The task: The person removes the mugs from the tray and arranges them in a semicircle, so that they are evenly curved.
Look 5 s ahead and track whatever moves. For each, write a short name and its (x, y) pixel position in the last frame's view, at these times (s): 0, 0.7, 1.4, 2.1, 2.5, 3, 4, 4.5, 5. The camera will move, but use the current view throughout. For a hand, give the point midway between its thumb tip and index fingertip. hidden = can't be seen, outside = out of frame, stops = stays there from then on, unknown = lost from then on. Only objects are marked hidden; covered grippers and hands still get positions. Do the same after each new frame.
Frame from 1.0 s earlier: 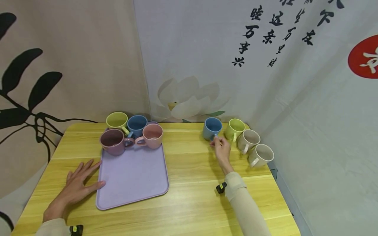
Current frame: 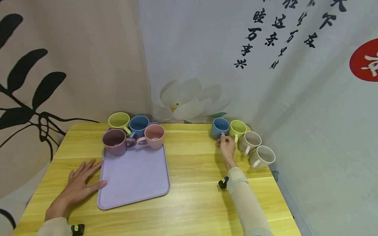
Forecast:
right hand: (218, 137) (219, 136) (217, 145) (192, 145) (180, 147) (172, 149) (157, 151) (150, 150) (141, 148)

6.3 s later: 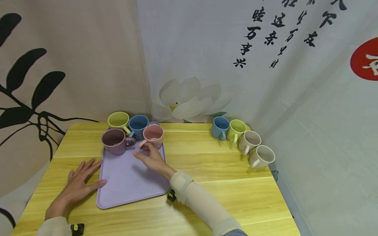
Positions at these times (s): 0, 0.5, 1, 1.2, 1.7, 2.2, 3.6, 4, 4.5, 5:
pink mug: (153, 136) (154, 138) (153, 141) (154, 142) (175, 136) (193, 133) (206, 132) stops
right hand: (134, 150) (142, 152) (154, 152) (157, 153) (179, 147) (197, 143) (212, 139) (212, 139) (217, 141) (207, 140)

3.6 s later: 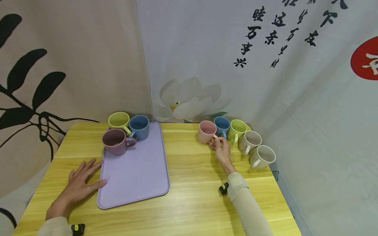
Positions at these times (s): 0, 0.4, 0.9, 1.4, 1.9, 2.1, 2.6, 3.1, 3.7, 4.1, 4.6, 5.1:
right hand: (212, 139) (212, 139) (217, 141) (208, 140) (188, 142) (180, 142) (164, 145) (150, 146) (144, 140) (136, 141) (129, 144) (126, 148)

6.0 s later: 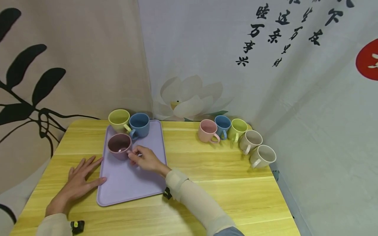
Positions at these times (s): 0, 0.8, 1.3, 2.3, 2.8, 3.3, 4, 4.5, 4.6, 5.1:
dark purple mug: (120, 146) (131, 152) (143, 149) (173, 146) (186, 145) (193, 144) (198, 143) stops
right hand: (127, 156) (141, 162) (154, 160) (181, 156) (194, 154) (200, 151) (205, 149) stops

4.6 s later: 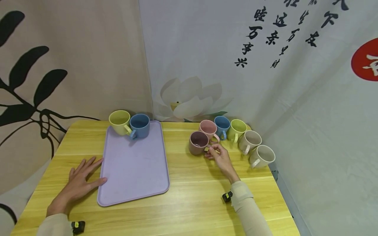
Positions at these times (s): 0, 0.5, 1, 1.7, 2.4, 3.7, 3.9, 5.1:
right hand: (206, 148) (207, 148) (208, 148) (215, 147) (207, 141) (176, 140) (171, 140) (134, 140)

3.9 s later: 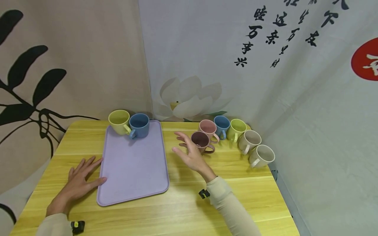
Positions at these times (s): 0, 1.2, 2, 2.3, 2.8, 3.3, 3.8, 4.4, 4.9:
blue mug: (139, 125) (139, 125) (139, 125) (140, 124) (140, 126) (145, 128) (151, 130) (158, 140) (167, 150)
right hand: (171, 140) (134, 140) (127, 138) (127, 138) (135, 138) (147, 139) (154, 143) (164, 153) (176, 162)

